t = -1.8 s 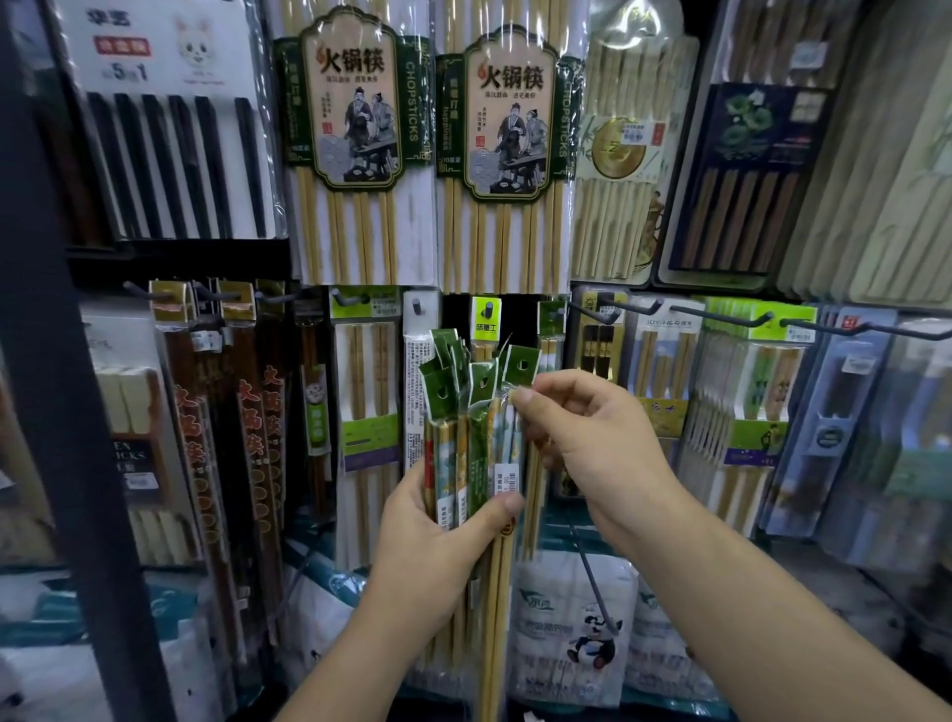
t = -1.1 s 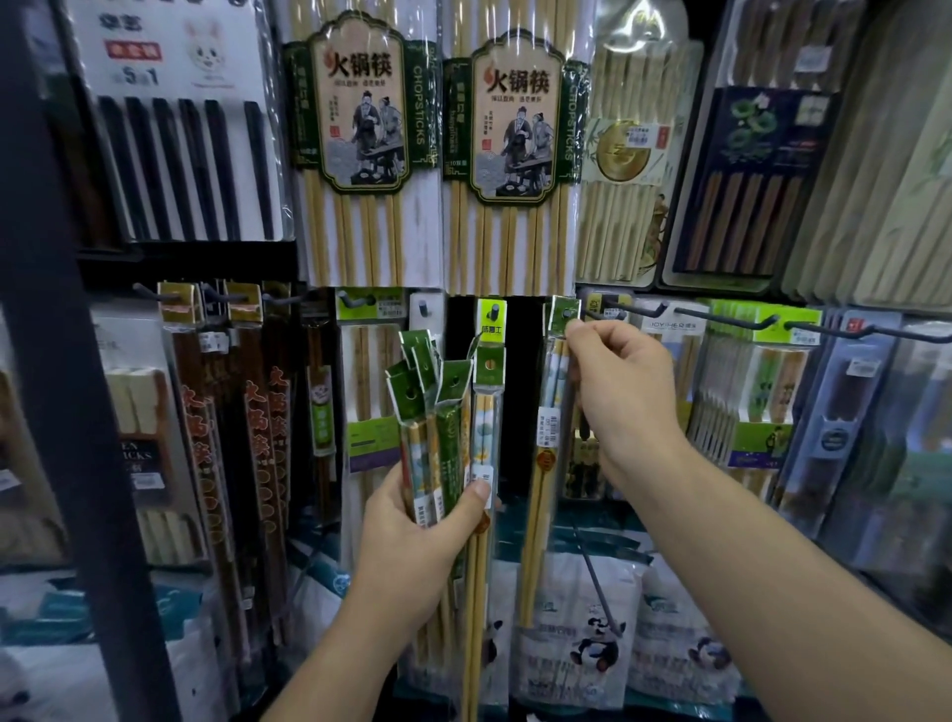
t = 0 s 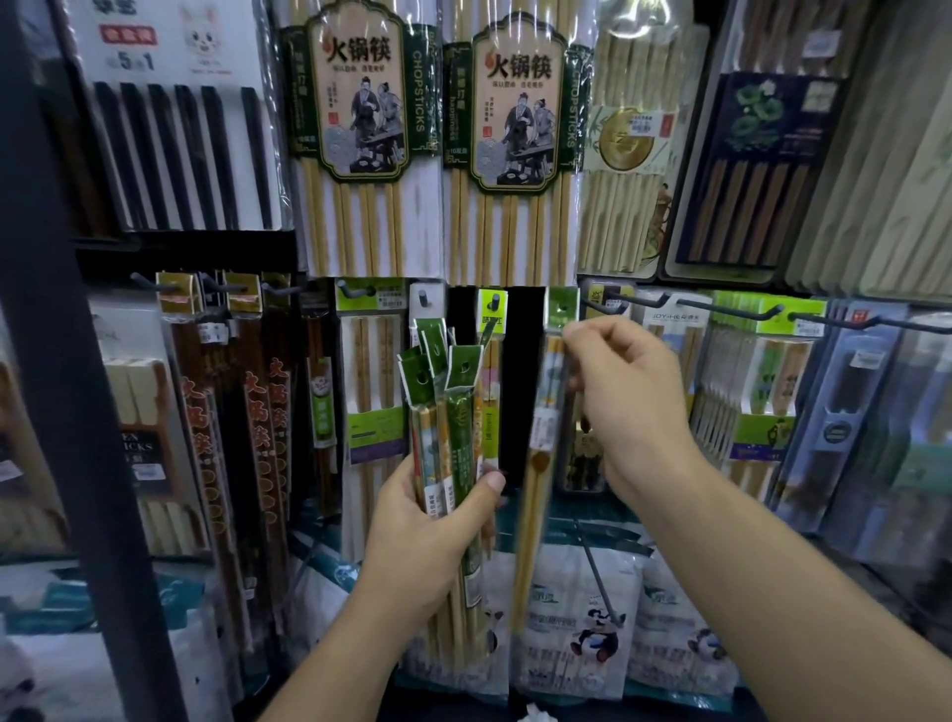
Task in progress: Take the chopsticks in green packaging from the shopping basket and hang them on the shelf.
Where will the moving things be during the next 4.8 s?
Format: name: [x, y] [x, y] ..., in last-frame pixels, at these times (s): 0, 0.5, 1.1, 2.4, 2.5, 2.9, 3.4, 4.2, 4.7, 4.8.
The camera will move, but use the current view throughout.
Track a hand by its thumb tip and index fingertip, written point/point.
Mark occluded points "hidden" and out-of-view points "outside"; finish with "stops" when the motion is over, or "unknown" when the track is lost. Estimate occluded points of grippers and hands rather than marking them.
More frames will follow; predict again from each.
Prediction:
bunch of green chopstick packs: [451, 499] [452, 500] [459, 515] [460, 521] [460, 520] [455, 516] [455, 518] [458, 520] [447, 518] [450, 518]
green chopstick pack, blue pattern: [541, 454] [562, 448] [547, 440] hidden hidden hidden hidden hidden hidden hidden
green chopstick pack, orange pattern: hidden hidden [495, 485] [540, 424] [540, 424] hidden hidden hidden hidden hidden
green chopstick pack: hidden hidden hidden [497, 522] [497, 521] [560, 456] [551, 451] [539, 443] stops
green chopstick pack: hidden hidden hidden hidden hidden [473, 524] [478, 526] [488, 527] [576, 457] [568, 449]
left hand: [496, 479]/[477, 457] [488, 480]/[475, 472] [505, 484]/[494, 463] [513, 487]/[494, 457] [521, 486]/[492, 457] [503, 493]/[475, 482] [510, 500]/[480, 481] [523, 503]/[493, 472] [488, 471]/[483, 480] [492, 475]/[483, 474]
right hand: [567, 328]/[551, 345] [577, 322]/[571, 360] [499, 381]/[492, 385] [503, 392]/[496, 403] [508, 389]/[502, 405] [582, 309]/[572, 338] [576, 309]/[571, 349] [495, 389]/[490, 411] [575, 312]/[565, 338] [573, 314]/[563, 344]

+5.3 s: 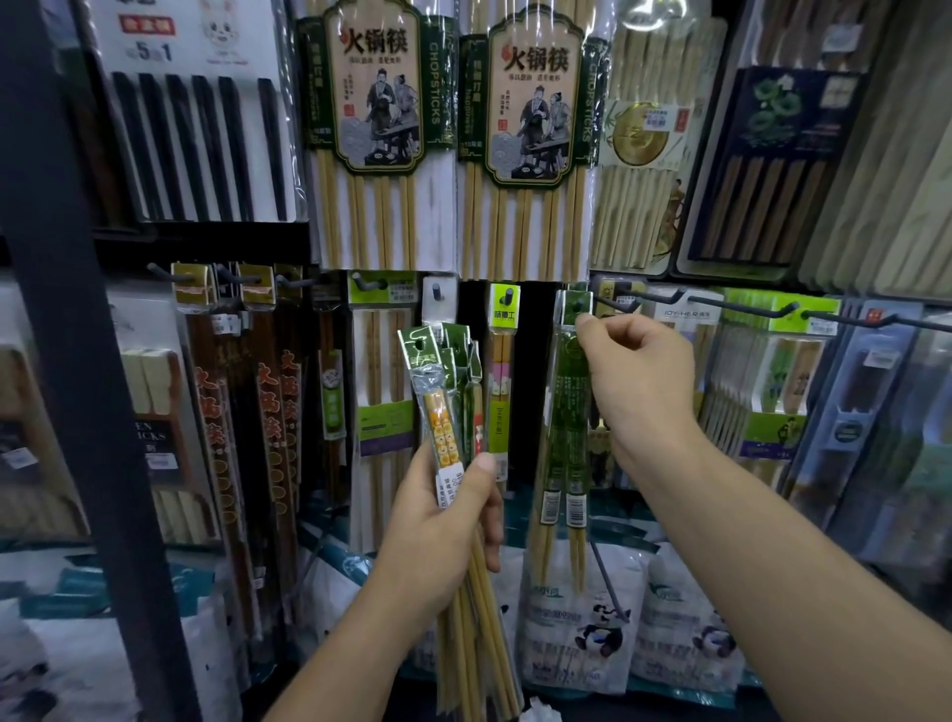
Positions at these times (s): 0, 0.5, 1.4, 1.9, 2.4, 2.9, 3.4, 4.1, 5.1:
green chopstick pack: [576, 447] [555, 435] hidden hidden hidden hidden hidden hidden hidden
green chopstick pack, red pattern: [479, 514] [504, 516] [561, 449] [559, 423] hidden hidden hidden hidden hidden
green chopstick pack: hidden hidden hidden [502, 512] [543, 454] [555, 449] [553, 430] hidden hidden
green chopstick pack, orange pattern: [457, 506] [469, 509] [462, 508] [473, 512] [457, 506] [469, 501] [482, 505] [562, 449] [554, 434]
left hand: [488, 462]/[453, 445] [515, 476]/[508, 454] [502, 469]/[502, 469] [520, 481]/[505, 470] [496, 463]/[504, 472] [492, 464]/[487, 455] [487, 442]/[495, 459] [482, 442]/[483, 458] [505, 455]/[471, 427]
right hand: [585, 315]/[579, 345] [508, 391]/[506, 411] [582, 312]/[574, 345] [570, 343]/[575, 367] [585, 318]/[575, 354] [592, 305]/[592, 348] [557, 341]/[552, 362] [588, 313]/[577, 338] [552, 346]/[546, 375]

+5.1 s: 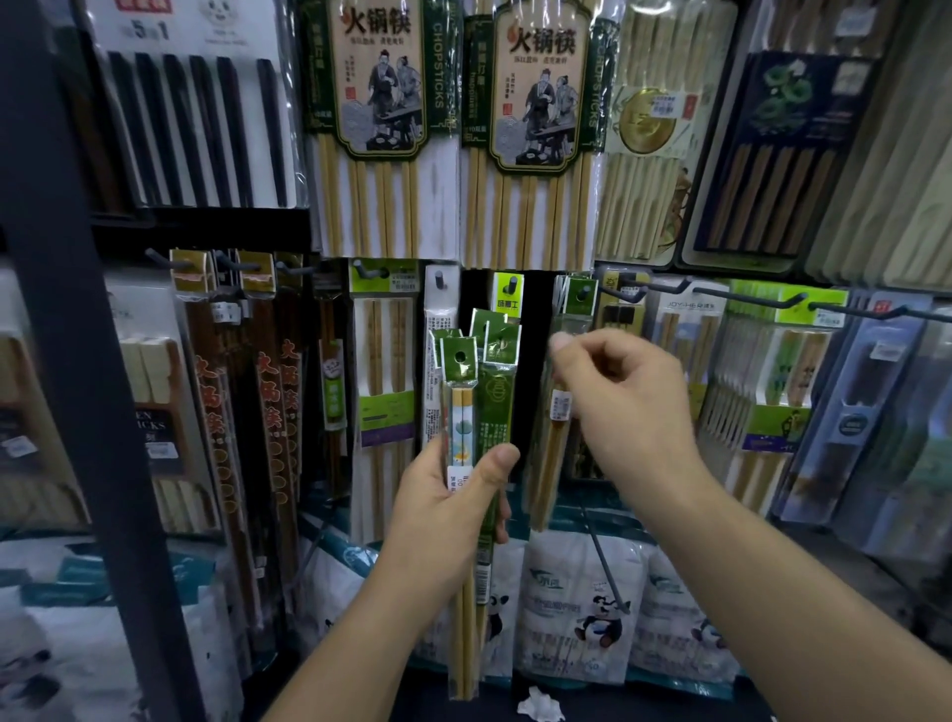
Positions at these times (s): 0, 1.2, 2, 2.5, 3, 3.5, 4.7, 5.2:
bunch of green chopstick packs: [470, 499] [462, 506] [480, 499] [472, 493] [470, 498] [493, 480] hidden hidden
green chopstick pack: [489, 491] [583, 439] [574, 437] hidden hidden hidden hidden hidden
green chopstick pack, blue pattern: [461, 514] [461, 506] [499, 514] [571, 435] [555, 436] [567, 436] hidden hidden
green chopstick pack, red pattern: hidden hidden [475, 492] [469, 501] [465, 501] [503, 499] [586, 438] [551, 426]
green chopstick pack: hidden hidden hidden hidden hidden [488, 473] [477, 486] [478, 489]
left hand: [508, 445]/[473, 417] [468, 435]/[493, 450] [508, 446]/[525, 438] [491, 443]/[508, 468] [482, 424]/[513, 465] [519, 447]/[530, 461] [481, 439]/[506, 465] [486, 436]/[514, 462]
right hand: [556, 335]/[550, 364] [595, 295]/[592, 331] [521, 356]/[519, 374] [603, 287]/[602, 338] [595, 300]/[591, 334] [531, 353]/[532, 386] [592, 302]/[586, 333] [576, 298]/[570, 324]

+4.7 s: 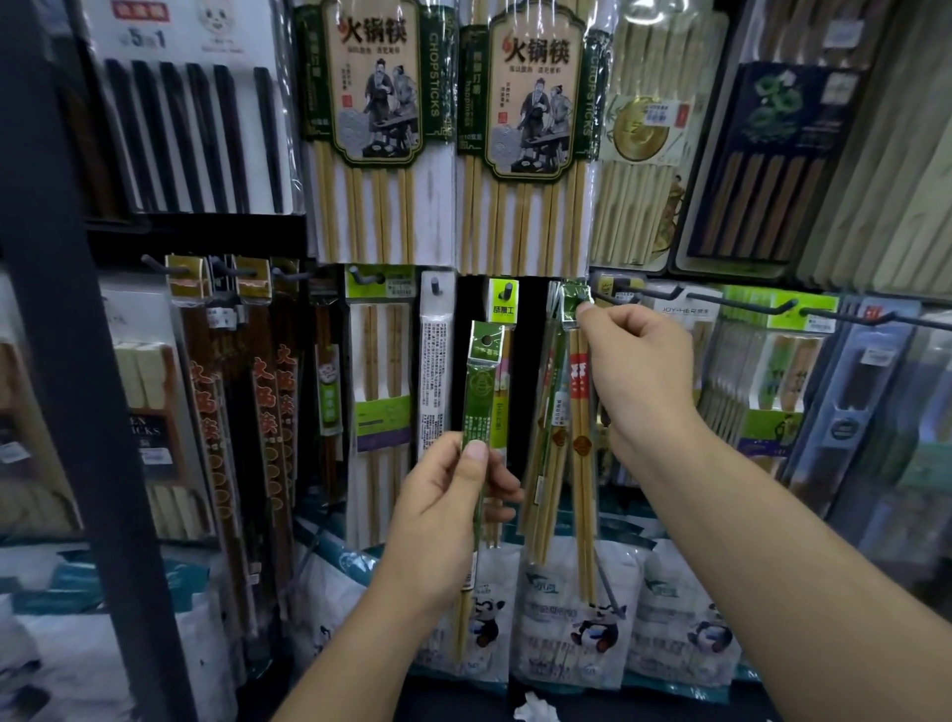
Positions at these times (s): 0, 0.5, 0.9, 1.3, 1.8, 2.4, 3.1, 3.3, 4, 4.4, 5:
green chopstick pack, red pattern: [582, 444] [546, 431] [548, 413] hidden hidden hidden hidden hidden hidden hidden hidden
green chopstick pack: [473, 491] [474, 494] [481, 487] [531, 447] [549, 443] [549, 425] [537, 387] [537, 388] [529, 422] hidden hidden
left hand: [477, 444]/[502, 470] [482, 441]/[510, 468] [499, 439]/[519, 433] [562, 401]/[576, 392] [569, 398]/[561, 379] [568, 337]/[528, 318] [546, 331]/[532, 322] [555, 349]/[516, 334] outside outside outside
right hand: [587, 308]/[581, 339] [571, 304]/[565, 329] [586, 325]/[571, 347] [586, 309]/[574, 331] [584, 310]/[574, 345] [579, 359]/[562, 337] [560, 342]/[546, 327] [571, 366]/[563, 342] outside outside outside

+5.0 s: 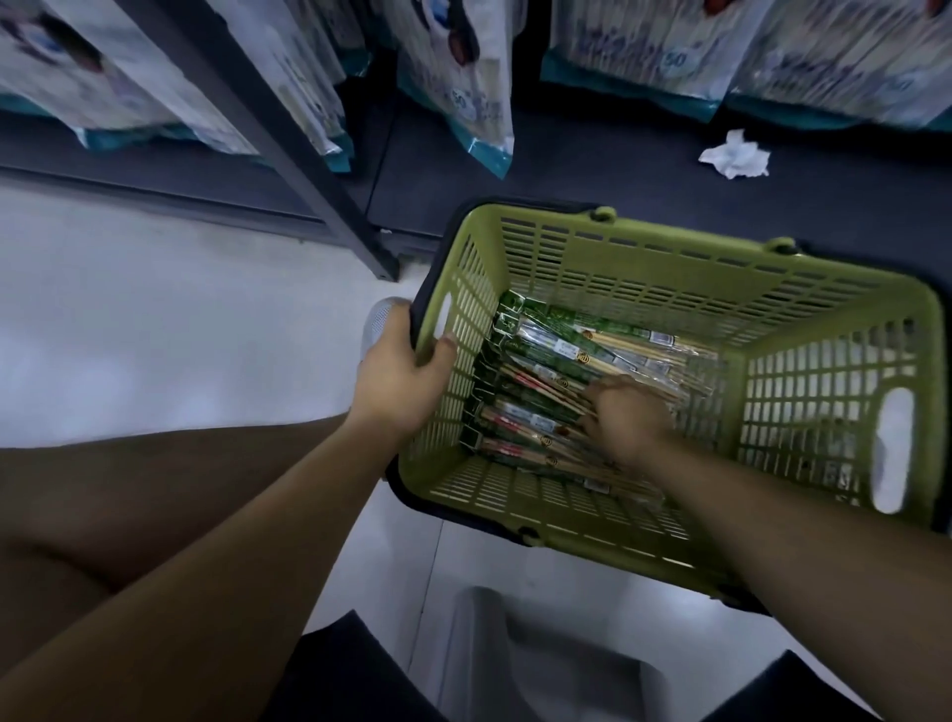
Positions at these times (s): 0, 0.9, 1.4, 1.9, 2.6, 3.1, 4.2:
bundle of green chopstick packs: [573, 405] [482, 339] [470, 341] [472, 344] [462, 348] stops
left hand: [449, 330]/[438, 320] [497, 317]/[507, 321] [490, 320]/[493, 321] [490, 329]/[494, 333] [472, 303]/[479, 315] [483, 301]/[484, 315] [479, 305]/[480, 307]
right hand: [580, 415]/[586, 398] [500, 381]/[501, 404] [565, 452]/[574, 416] [586, 417]/[593, 422] [547, 365]/[547, 365] [558, 472]/[569, 456] [572, 487]/[584, 483]

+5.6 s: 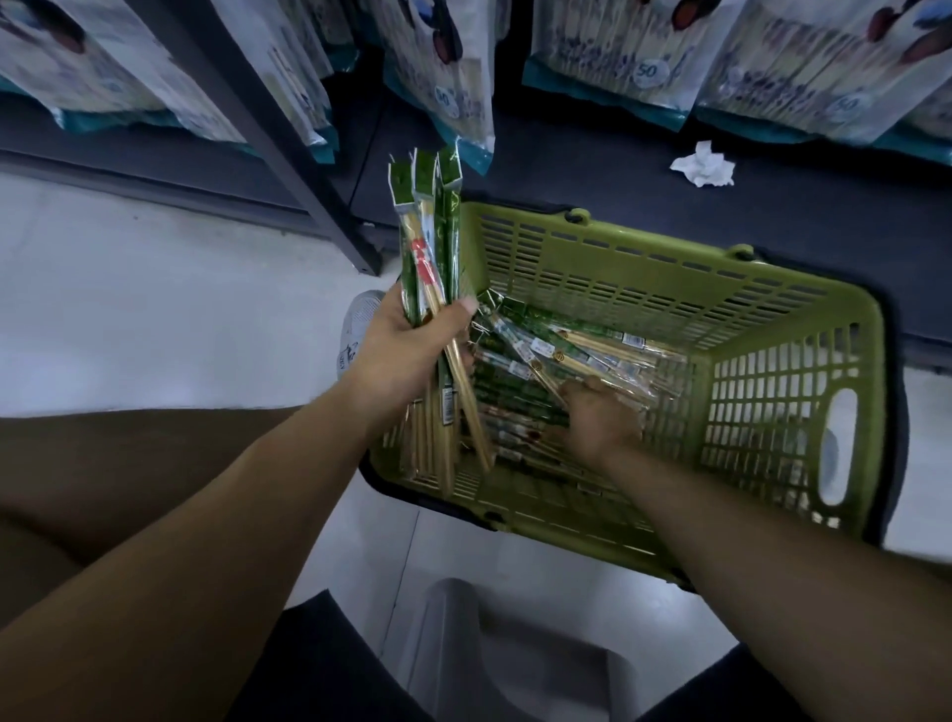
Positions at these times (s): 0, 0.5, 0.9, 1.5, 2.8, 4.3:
left hand: [469, 302]/[456, 296] [476, 299]/[459, 296] [475, 303]/[460, 296] [498, 305]/[477, 293] unknown
right hand: [551, 428]/[560, 394] [555, 451]/[558, 429] [553, 456]/[556, 444] [565, 408]/[584, 414] unknown

